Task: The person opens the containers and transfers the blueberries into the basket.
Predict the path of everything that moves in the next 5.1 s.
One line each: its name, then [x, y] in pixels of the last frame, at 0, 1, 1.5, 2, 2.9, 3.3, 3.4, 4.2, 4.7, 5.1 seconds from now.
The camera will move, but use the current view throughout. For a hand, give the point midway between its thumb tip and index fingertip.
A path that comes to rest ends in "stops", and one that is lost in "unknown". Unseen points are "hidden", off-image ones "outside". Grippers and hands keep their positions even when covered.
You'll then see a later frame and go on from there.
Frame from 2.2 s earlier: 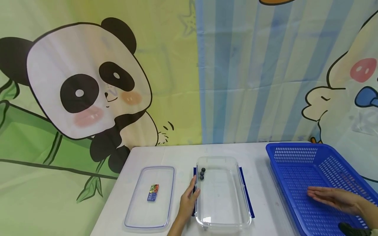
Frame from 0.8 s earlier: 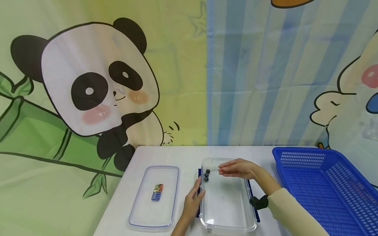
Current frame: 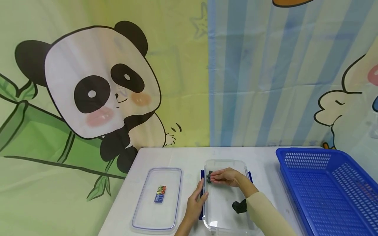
blueberry: [209, 181] [209, 181] [209, 184] [209, 185] [217, 172] [238, 170] [246, 170] [311, 187] [322, 197] [324, 202]
right hand: [211, 177] [212, 181] [209, 184] [208, 184] [217, 172] [238, 169] [246, 169] [312, 185] [322, 196] [325, 202]

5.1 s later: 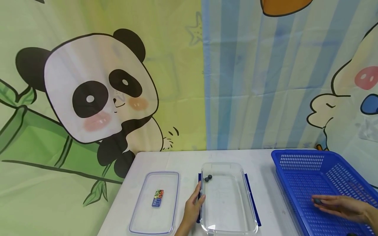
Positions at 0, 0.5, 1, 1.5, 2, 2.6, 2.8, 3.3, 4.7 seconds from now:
right hand: [320, 201] [327, 206] [334, 207] [314, 190] [262, 172] [214, 173] [210, 176] [212, 177] [205, 179]

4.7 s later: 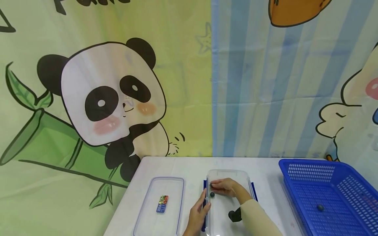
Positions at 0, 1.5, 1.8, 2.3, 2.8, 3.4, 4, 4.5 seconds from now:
blueberry: [213, 186] [247, 182] [266, 183] [300, 190] [322, 201] [330, 209] [335, 209] [322, 208]
right hand: [211, 185] [248, 182] [267, 183] [302, 190] [324, 203] [332, 212] [341, 214] [342, 213]

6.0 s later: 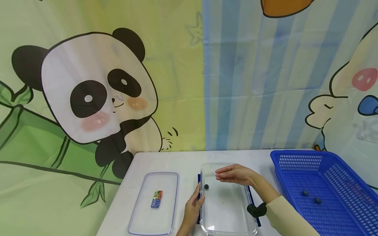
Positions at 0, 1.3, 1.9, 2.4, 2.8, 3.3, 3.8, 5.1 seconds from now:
blueberry: [206, 187] [206, 187] [205, 187] [205, 186] [206, 182] [222, 173] [262, 176] [324, 203]
right hand: [218, 174] [208, 183] [207, 187] [205, 187] [206, 182] [222, 173] [265, 176] [327, 203]

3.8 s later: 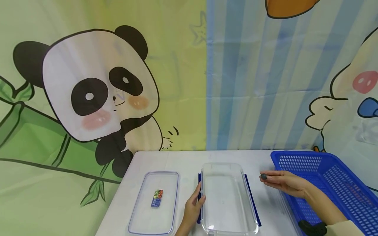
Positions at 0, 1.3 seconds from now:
blueberry: [263, 176] [324, 204]
right hand: [266, 177] [326, 204]

